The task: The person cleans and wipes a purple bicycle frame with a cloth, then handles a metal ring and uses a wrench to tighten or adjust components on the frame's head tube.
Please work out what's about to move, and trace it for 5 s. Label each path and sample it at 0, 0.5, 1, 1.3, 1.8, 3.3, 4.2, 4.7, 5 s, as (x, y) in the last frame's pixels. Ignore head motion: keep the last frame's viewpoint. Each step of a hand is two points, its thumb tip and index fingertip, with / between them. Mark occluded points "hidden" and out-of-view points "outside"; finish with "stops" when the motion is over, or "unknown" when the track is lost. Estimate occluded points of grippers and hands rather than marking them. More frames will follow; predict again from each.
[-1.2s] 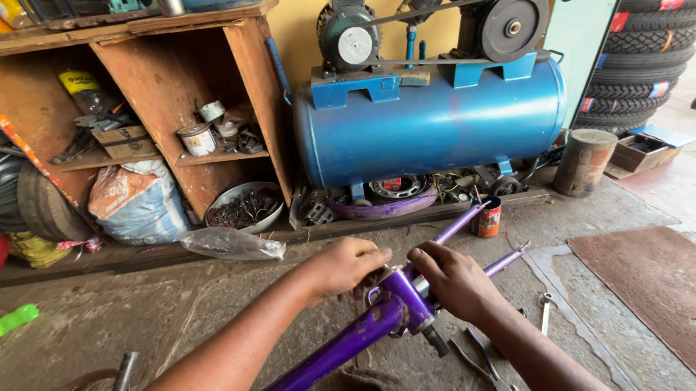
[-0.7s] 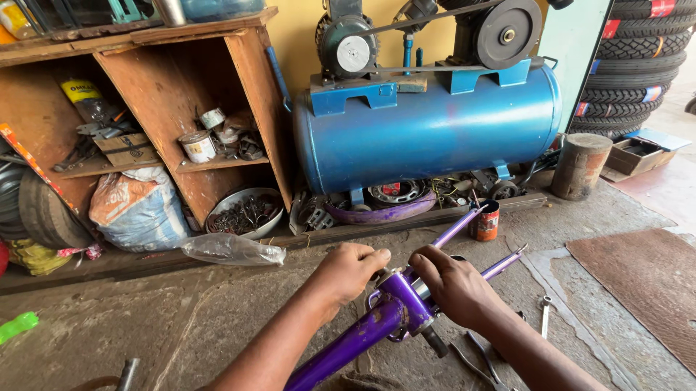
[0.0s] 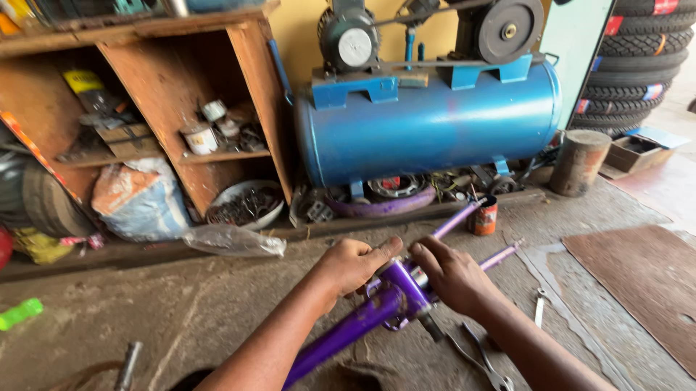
purple bicycle frame: (374, 312) (377, 300) (339, 293) (296, 283) (270, 292) (248, 295) stops
large double open-ended wrench: hidden hidden hidden hidden (447, 342) (341, 223) (320, 184) (329, 218) (349, 222)
left hand: (397, 247)/(373, 275) (391, 251)/(371, 260) (345, 235)/(331, 263) (297, 230)/(290, 246) (295, 248)/(282, 225) (303, 250)/(281, 241) (304, 253)/(283, 247) (307, 252)/(282, 248) (307, 251)/(277, 239)
right hand: (417, 247)/(413, 252) (481, 235)/(485, 234) outside outside/(443, 384) (475, 286)/(483, 272) (327, 218)/(319, 178) (307, 197)/(306, 169) (329, 225)/(319, 207) (335, 224)/(342, 218)

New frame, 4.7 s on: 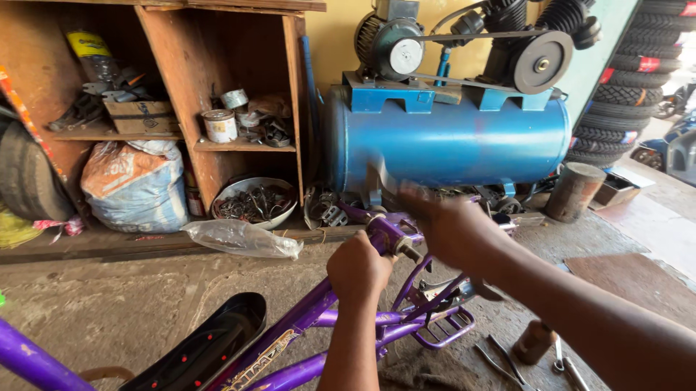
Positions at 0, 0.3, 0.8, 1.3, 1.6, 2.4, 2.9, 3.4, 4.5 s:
purple bicycle frame: (331, 299) (331, 302) (332, 297) (330, 299) (330, 298) (334, 300) (346, 301) (370, 293) (367, 294)
large double open-ended wrench: (433, 226) (467, 232) (459, 260) (436, 251) (437, 245) (446, 233) (476, 321) hidden hidden
left hand: (395, 259)/(366, 253) (398, 258)/(363, 242) (394, 257)/(369, 246) (395, 257)/(367, 247) (395, 257)/(370, 250) (398, 261)/(375, 260) (409, 267)/(365, 221) (408, 260)/(372, 223) (405, 257)/(373, 228)
right hand: (434, 233)/(420, 214) (453, 232)/(455, 227) (454, 285)/(442, 246) (447, 272)/(431, 228) (450, 262)/(441, 224) (436, 254)/(412, 218) (468, 301)/(463, 299) (429, 290)/(435, 273) (424, 254)/(429, 276)

